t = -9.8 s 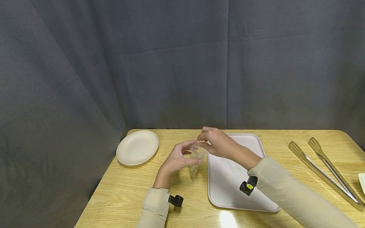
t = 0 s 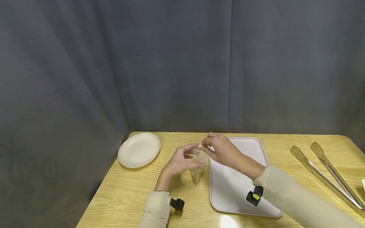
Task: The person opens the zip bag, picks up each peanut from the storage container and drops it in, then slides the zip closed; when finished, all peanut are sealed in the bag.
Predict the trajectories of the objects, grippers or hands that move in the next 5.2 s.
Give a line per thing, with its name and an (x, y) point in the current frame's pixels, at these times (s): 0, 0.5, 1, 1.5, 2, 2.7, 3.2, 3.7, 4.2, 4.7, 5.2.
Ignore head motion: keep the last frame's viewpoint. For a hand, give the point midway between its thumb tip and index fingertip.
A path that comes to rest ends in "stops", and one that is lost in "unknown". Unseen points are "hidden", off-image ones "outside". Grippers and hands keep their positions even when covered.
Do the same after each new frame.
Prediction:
clear zip bag with red seal: (198, 165) (198, 165) (199, 163) (207, 157) (221, 158) (230, 165) (230, 165) (228, 166) stops
left hand: (200, 151) (200, 151) (200, 147) (194, 141) (204, 141) (212, 148) (214, 149) (216, 152) stops
right hand: (201, 147) (200, 145) (203, 155) (217, 146) (229, 146) (240, 152) (243, 153) (233, 149) (220, 153) (219, 153) (223, 153)

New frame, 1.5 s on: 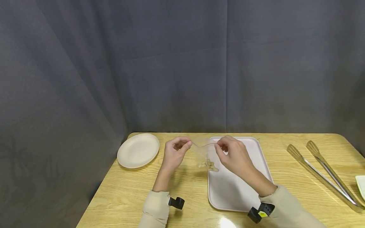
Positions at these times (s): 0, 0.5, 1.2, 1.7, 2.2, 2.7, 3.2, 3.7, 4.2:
clear zip bag with red seal: (205, 156) (219, 157) (227, 164) stops
left hand: (192, 141) (203, 141) (210, 147) (212, 148) (214, 151) stops
right hand: (215, 145) (226, 145) (237, 151) (240, 151) (230, 147) (218, 151) (217, 152) (221, 152) (224, 152)

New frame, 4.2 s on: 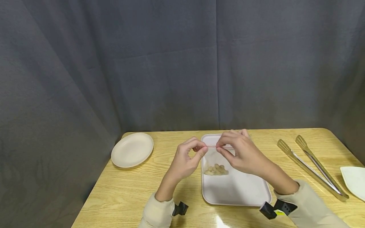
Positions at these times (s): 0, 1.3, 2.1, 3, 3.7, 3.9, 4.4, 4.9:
clear zip bag with red seal: (218, 160) (219, 161) (217, 160) (213, 159) (218, 159) (219, 160) (219, 159) (192, 169)
left hand: (207, 148) (206, 147) (204, 146) (205, 146) (205, 146) (204, 146) (203, 145) (178, 158)
right hand: (216, 148) (222, 149) (227, 148) (212, 146) (214, 147) (223, 148) (232, 148) (204, 160)

